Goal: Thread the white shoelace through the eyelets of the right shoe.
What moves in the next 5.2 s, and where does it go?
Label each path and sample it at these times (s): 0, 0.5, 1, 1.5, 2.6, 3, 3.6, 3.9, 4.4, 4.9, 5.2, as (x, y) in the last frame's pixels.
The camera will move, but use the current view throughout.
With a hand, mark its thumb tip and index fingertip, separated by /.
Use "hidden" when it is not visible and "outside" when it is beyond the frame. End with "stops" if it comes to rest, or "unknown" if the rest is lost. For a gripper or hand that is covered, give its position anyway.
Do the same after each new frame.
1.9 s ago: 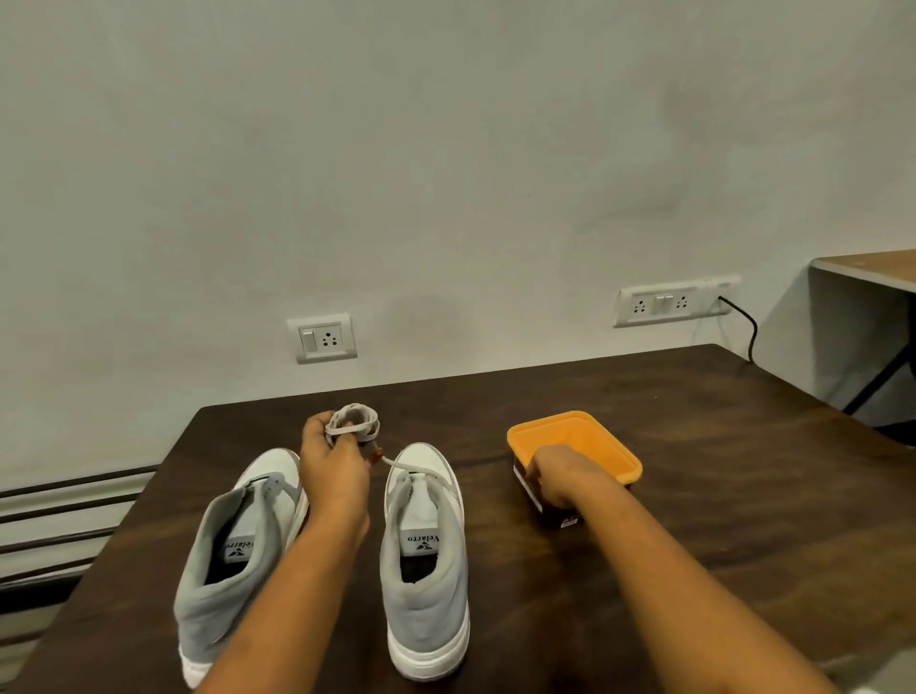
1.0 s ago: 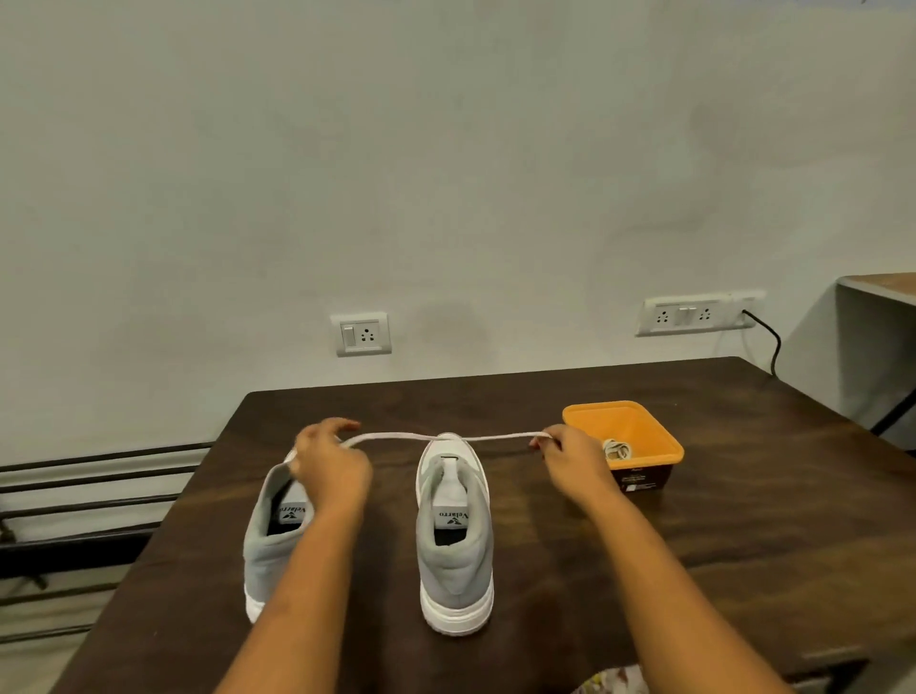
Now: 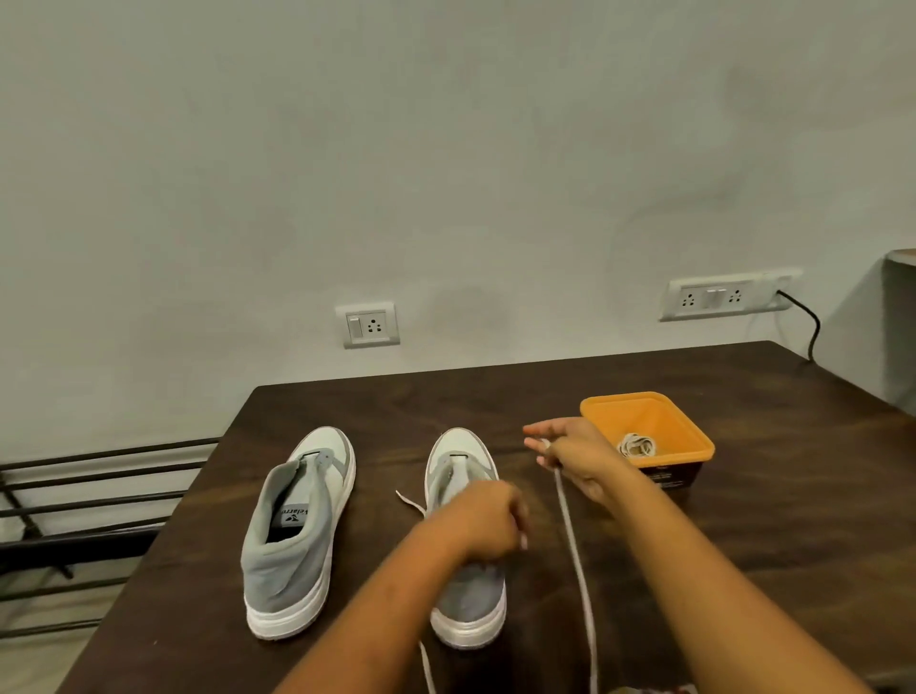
white shoelace: (571, 537) (557, 529) (553, 547) (552, 557) (569, 587) (555, 573) (555, 573) (554, 573) (447, 433) (519, 565) (516, 560)
grey and white sneaker: (465, 541) (465, 541) (468, 539) (463, 559) (461, 563) (462, 563) (462, 562) (463, 565) (459, 564) (458, 566) (458, 558)
left hand: (509, 535)/(528, 527) (470, 446)/(484, 436) (483, 488)/(466, 496) (487, 499)/(482, 490) (469, 482)/(470, 476) (470, 481)/(470, 465) (470, 481)/(467, 477) (464, 474)/(450, 460) (408, 397)/(412, 388) (457, 484)/(457, 470) (449, 456)/(453, 454)
right hand: (540, 455)/(520, 434) (478, 442)/(476, 434) (509, 444)/(499, 449) (497, 467)/(495, 473) (490, 470)/(489, 466) (488, 474)/(483, 480) (486, 481)/(472, 476) (488, 476)/(464, 465) (490, 480)/(458, 470) (470, 471)/(457, 472) (465, 475)/(459, 469)

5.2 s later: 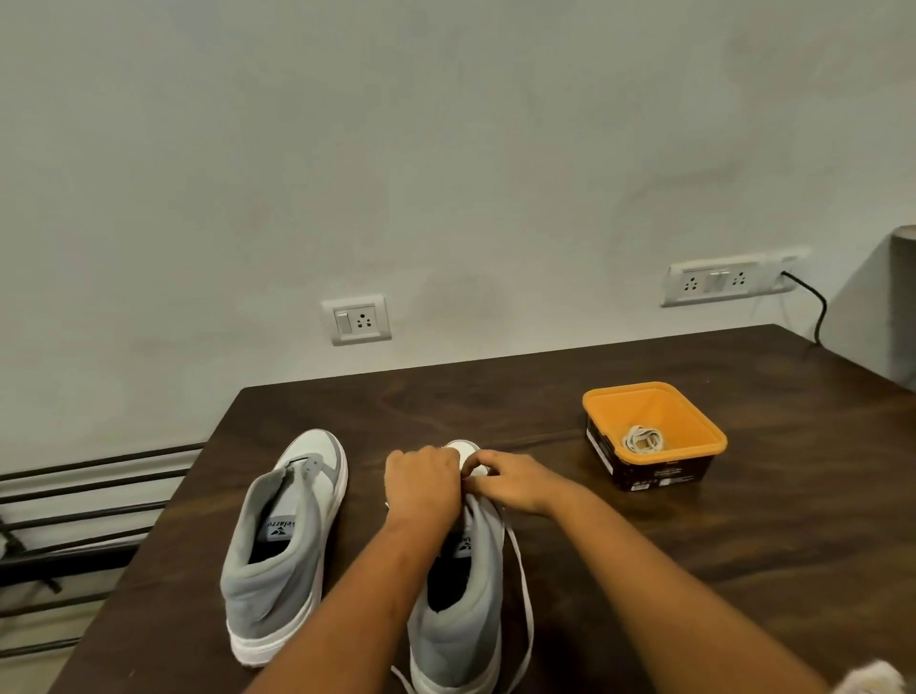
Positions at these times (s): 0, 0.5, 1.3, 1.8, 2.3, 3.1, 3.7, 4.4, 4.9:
white shoelace: (521, 569) (519, 559) (430, 448) (452, 475) (459, 485) (354, 417) (426, 423) (473, 481) (484, 478)
left hand: (446, 460)/(449, 457) (455, 434)/(471, 445) (395, 410)/(404, 400) (440, 461)/(456, 455) (438, 465)/(438, 454) (287, 388)/(289, 380) (403, 373)/(417, 379) (466, 428)/(451, 406) (453, 465)/(433, 428)
right hand: (463, 480)/(456, 473) (453, 480)/(451, 477) (457, 480)/(453, 481) (461, 475)/(451, 479) (465, 472)/(452, 478) (461, 468)/(448, 475) (441, 454)/(425, 459) (474, 409)/(462, 397) (508, 433)/(474, 428)

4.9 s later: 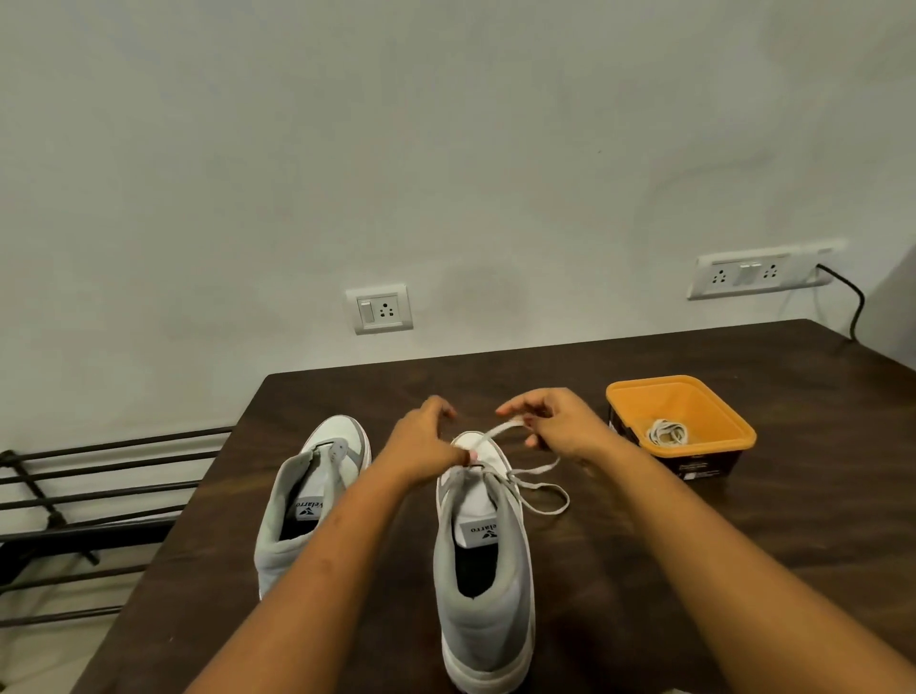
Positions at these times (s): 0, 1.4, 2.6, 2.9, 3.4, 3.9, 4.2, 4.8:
white shoelace: (508, 465) (467, 458) (550, 484) (552, 481) (554, 481) (554, 480) (555, 481) (418, 486)
left hand: (478, 451)/(458, 415) (441, 492)/(449, 479) (440, 486)/(452, 478) (441, 483)/(456, 481) (441, 470)/(456, 480) (452, 470)/(457, 471) (446, 466)/(451, 471) (408, 414)/(413, 414)
right hand: (532, 422)/(498, 416) (468, 447)/(464, 450) (468, 466)/(465, 469) (465, 468)/(467, 476) (456, 473)/(467, 489) (466, 469)/(472, 490) stops

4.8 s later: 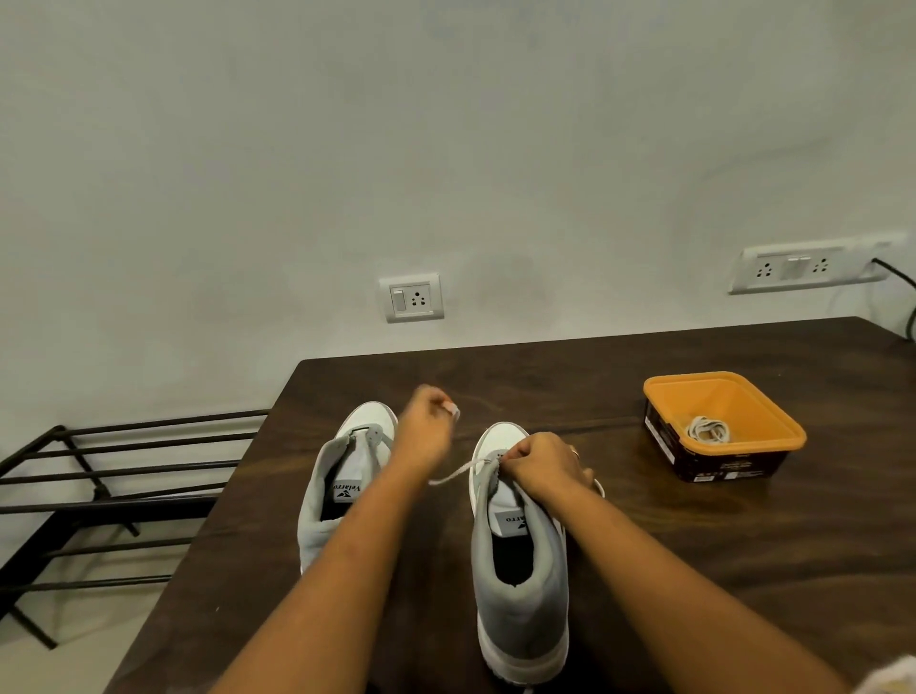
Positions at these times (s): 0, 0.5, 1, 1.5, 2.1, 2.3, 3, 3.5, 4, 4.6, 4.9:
white shoelace: (455, 474) (460, 408) (495, 454) (423, 393) (453, 518) (469, 495) (547, 461) (567, 398) (546, 466) (581, 413) (561, 415)
left hand: (446, 402)/(451, 402) (435, 369)/(448, 378) (482, 459)/(470, 467) (377, 372)/(388, 367) (495, 453)/(482, 487) (468, 472)/(477, 486) (480, 433)/(474, 400) (548, 456)/(533, 422) (549, 478)/(538, 437) (529, 469)/(529, 444) (566, 444)/(566, 409)
right hand: (505, 457)/(508, 479) (506, 460)/(510, 477) (508, 455)/(513, 467) (509, 459)/(510, 460) (537, 470)/(540, 481) (552, 460)/(550, 468) (544, 431)/(536, 425) (572, 368)/(548, 363) (551, 471)/(546, 455) (624, 372)/(622, 378) (555, 396)/(552, 394)

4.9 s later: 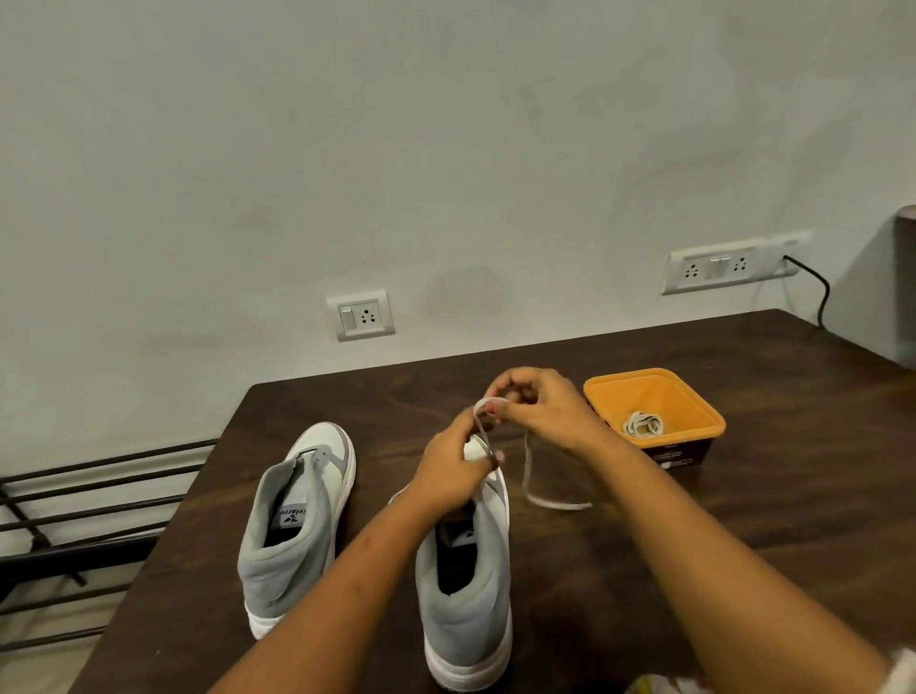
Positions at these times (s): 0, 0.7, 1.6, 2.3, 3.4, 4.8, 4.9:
white shoelace: (494, 422) (567, 488) (536, 557) (534, 562) (400, 529) stops
left hand: (501, 450)/(501, 416) (561, 602)/(580, 601) (473, 486)/(448, 474) (458, 471)/(465, 472) (416, 490)/(433, 484) (429, 481)/(438, 481) (434, 481)/(435, 483)
right hand: (486, 405)/(483, 403) (555, 413)/(533, 405) (492, 452)/(482, 456) (490, 465)/(481, 458) (458, 460)/(462, 444) (450, 469)/(435, 469) (448, 468)/(433, 469)

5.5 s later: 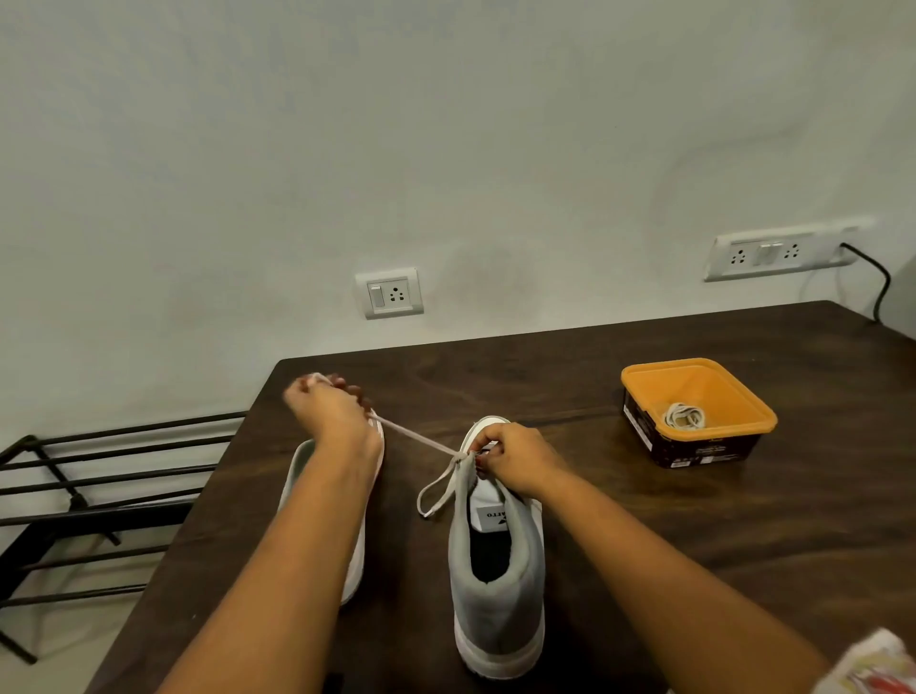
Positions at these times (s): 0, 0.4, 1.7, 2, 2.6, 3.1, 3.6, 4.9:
white shoelace: (425, 441) (432, 513) (444, 487) (431, 546) (449, 489) (518, 405) (458, 460) (508, 459)
left hand: (319, 387)/(325, 372) (475, 449)/(472, 473) (425, 487)/(420, 477) (457, 461)/(456, 457) (455, 387)/(462, 401) (511, 446)/(511, 432) (422, 487)/(432, 505) (499, 449)/(501, 448)
right hand: (477, 452)/(468, 459) (485, 452)/(469, 455) (479, 453)/(470, 455) (514, 442)/(484, 441) (455, 450)/(445, 440) (557, 314)/(532, 317) (540, 402)/(543, 413) (534, 479)/(512, 480)

